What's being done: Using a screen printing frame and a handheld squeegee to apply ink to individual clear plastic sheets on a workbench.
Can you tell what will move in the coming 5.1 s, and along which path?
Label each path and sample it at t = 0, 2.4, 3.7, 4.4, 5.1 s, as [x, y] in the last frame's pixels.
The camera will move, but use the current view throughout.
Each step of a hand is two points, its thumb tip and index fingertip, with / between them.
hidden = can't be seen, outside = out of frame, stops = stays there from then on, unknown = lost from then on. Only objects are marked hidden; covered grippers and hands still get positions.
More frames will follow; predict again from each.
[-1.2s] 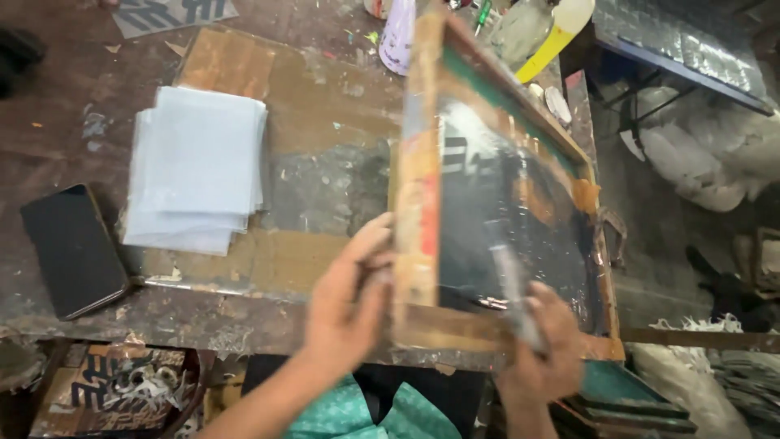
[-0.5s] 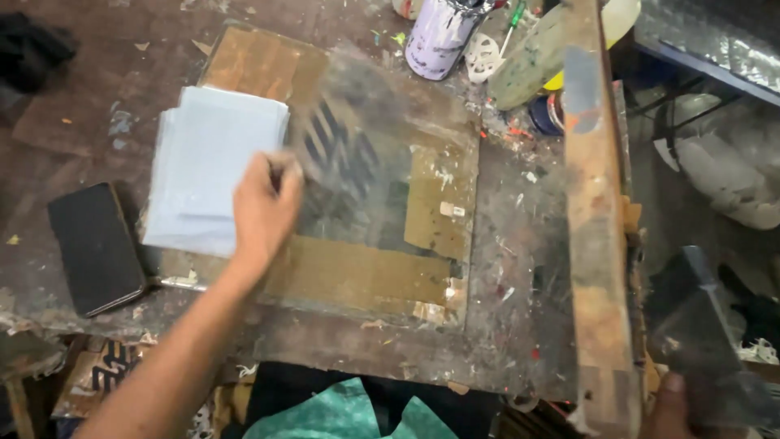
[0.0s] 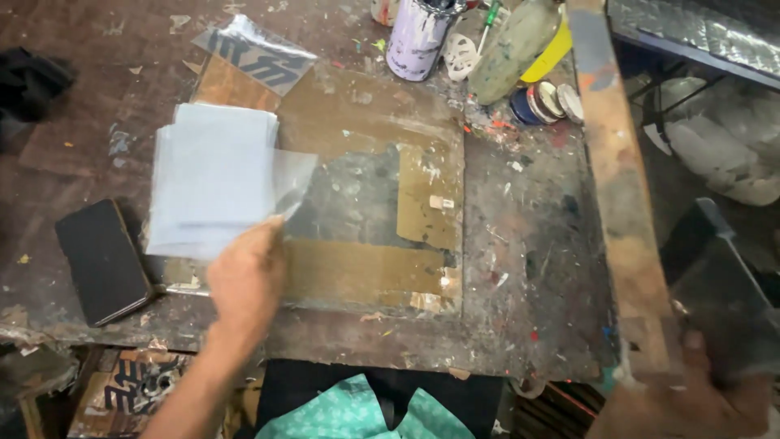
wooden screen printing frame: [624, 207] hidden [606, 231] [563, 202] [452, 223]
handheld squeegee: [719, 287] hidden [712, 286] [655, 252] [507, 237]
clear plastic sheet: [286, 185] [320, 196] [404, 219] [418, 213] hidden
left hand: [280, 238]/[283, 222] [363, 272]/[365, 267] [454, 322]/[446, 267] [432, 301]/[433, 246] [321, 237]/[323, 221]

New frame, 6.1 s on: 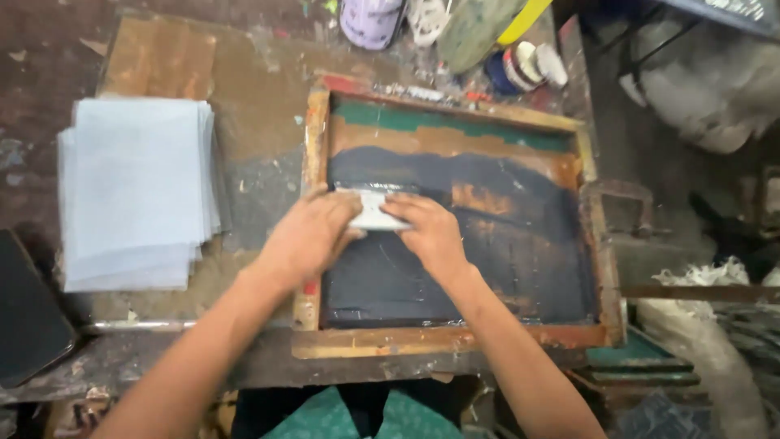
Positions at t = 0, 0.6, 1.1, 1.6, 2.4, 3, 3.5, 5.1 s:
wooden screen printing frame: [455, 219] [459, 221] [507, 190] [577, 173] [566, 221] [485, 211] [458, 225] [506, 186]
handheld squeegee: [372, 210] [396, 332] [579, 323] [686, 263] [692, 301] [537, 288] [425, 291] [582, 322]
clear plastic sheet: hidden hidden hidden [202, 65] [31, 6] hidden hidden hidden
left hand: [358, 237]/[357, 208] [305, 302]/[282, 263] [446, 308]/[436, 295] [207, 185]/[178, 163] [421, 267]/[409, 213] [344, 297]/[350, 241] [318, 256]/[300, 233] [461, 321]/[443, 287]
right hand: [401, 235]/[387, 209] [433, 359]/[417, 330] [576, 354]/[598, 330] [691, 348]/[716, 319] [662, 340]/[685, 324] [558, 314]/[565, 290] [452, 306]/[442, 282] [577, 357]/[591, 345]

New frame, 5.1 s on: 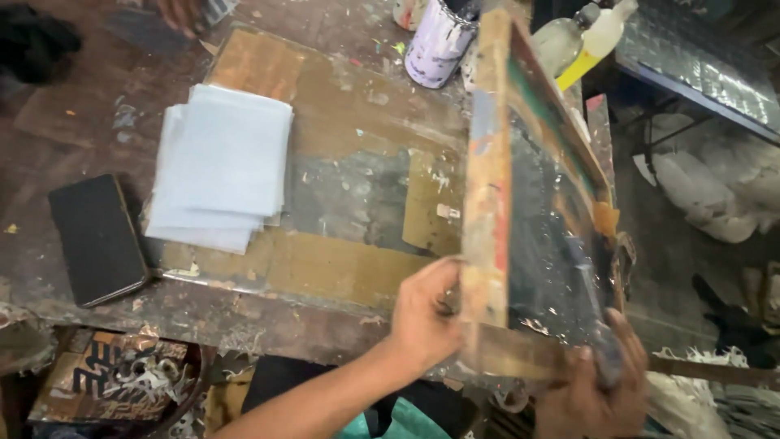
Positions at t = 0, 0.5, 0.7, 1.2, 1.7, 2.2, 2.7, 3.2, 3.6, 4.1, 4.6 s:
wooden screen printing frame: [536, 201] [569, 210] [580, 213] [604, 220] [601, 244] [476, 230] [472, 234] [489, 241] [485, 231] [485, 231] [504, 212]
handheld squeegee: [594, 311] [649, 312] [670, 313] [716, 314] [709, 324] [587, 288] [495, 248] [448, 291] [422, 206] [410, 319] [496, 307]
clear plastic sheet: hidden [350, 89] [307, 32] [307, 32] [307, 32] [307, 32] [307, 32] [307, 32] [307, 32] hidden hidden
clear plastic sheet: hidden hidden hidden [399, 212] [444, 231] hidden hidden hidden hidden hidden hidden
left hand: [489, 299]/[478, 267] [299, 154]/[291, 156] [300, 207]/[271, 161] [422, 308]/[417, 253] [449, 353]/[447, 289] [339, 228]/[337, 217] [335, 233]/[336, 224] [361, 250]/[351, 225] [410, 223]/[409, 201] [375, 334]/[373, 282] [380, 272]/[387, 235]

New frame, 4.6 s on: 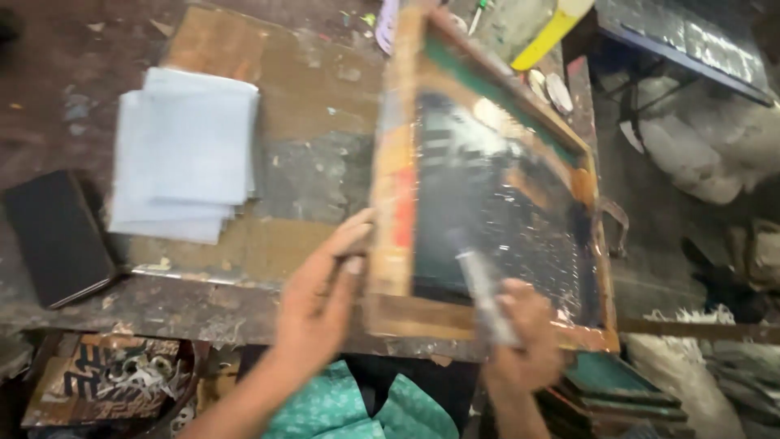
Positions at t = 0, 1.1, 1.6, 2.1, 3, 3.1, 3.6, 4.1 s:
wooden screen printing frame: [487, 195] hidden [587, 221] [547, 216] [462, 220] [462, 220] [462, 220] [456, 222]
handheld squeegee: [484, 293] hidden [681, 301] [623, 268] [398, 201] [399, 192] [391, 307] [444, 317]
clear plastic sheet: hidden [255, 159] [391, 177] [224, 23] stops
left hand: [360, 265]/[365, 226] [253, 228]/[256, 193] [431, 253]/[421, 205] [425, 302]/[421, 258] [381, 212]/[377, 183] [383, 209]/[378, 181] [374, 337]/[373, 300] [322, 261]/[306, 233]

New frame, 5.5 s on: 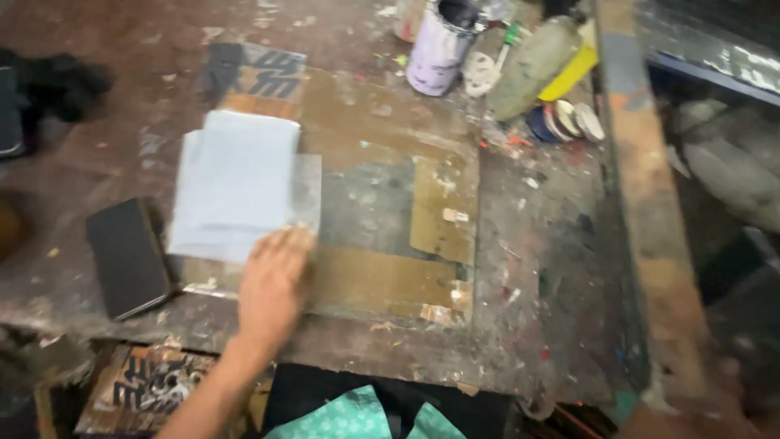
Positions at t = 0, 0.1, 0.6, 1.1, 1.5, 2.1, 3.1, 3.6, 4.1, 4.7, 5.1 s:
wooden screen printing frame: [646, 213] [617, 209] [594, 227] [498, 213] [471, 237] [475, 230] [523, 201] hidden hidden [601, 235] [554, 221]
handheld squeegee: [737, 287] [726, 291] [719, 303] [550, 283] [484, 306] [405, 215] [585, 300] hidden hidden [719, 323] [651, 280]
clear plastic sheet: [296, 201] [320, 224] [395, 217] hidden hidden hidden hidden [346, 197] [157, 69] stops
clear plastic sheet: hidden hidden hidden hidden hidden hidden hidden hidden [279, 184] [398, 212] [263, 67]
left hand: [294, 261]/[305, 228] [345, 295]/[360, 260] [434, 312]/[428, 256] [370, 271]/[375, 228] [348, 270]/[327, 243] [391, 238]/[392, 218] [458, 305]/[450, 259] [295, 223]/[294, 224] [283, 254]/[294, 222] [439, 304]/[432, 248] [424, 324]/[424, 278]
right hand: [664, 415]/[690, 411] [671, 362]/[699, 357] [691, 358]/[726, 342] [563, 313]/[570, 290] [509, 331]/[501, 307] [435, 244]/[416, 217] [575, 342]/[591, 320] unknown

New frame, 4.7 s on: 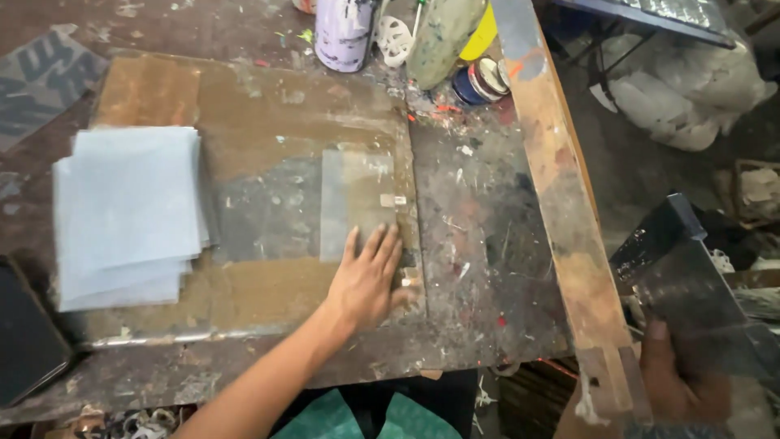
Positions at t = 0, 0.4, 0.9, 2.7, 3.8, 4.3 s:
wooden screen printing frame: [563, 207] [516, 199] [429, 216] hidden [564, 193] [575, 210]
handheld squeegee: [676, 287] [613, 253] [457, 290] hidden [678, 278] [683, 286]
clear plastic sheet: [357, 205] [173, 58] stops
clear plastic sheet: hidden hidden hidden hidden [230, 207] [357, 198]
left hand: [409, 297]/[397, 239] [393, 325]/[390, 275] [297, 256]/[280, 240] [424, 211]/[419, 203] [268, 264]/[263, 242] [407, 287]/[398, 233]
right hand: [659, 334]/[671, 318] [609, 314]/[625, 299] [478, 308]/[473, 285] [412, 191]/[407, 176] [693, 332]/[685, 320] [664, 344]/[678, 319]

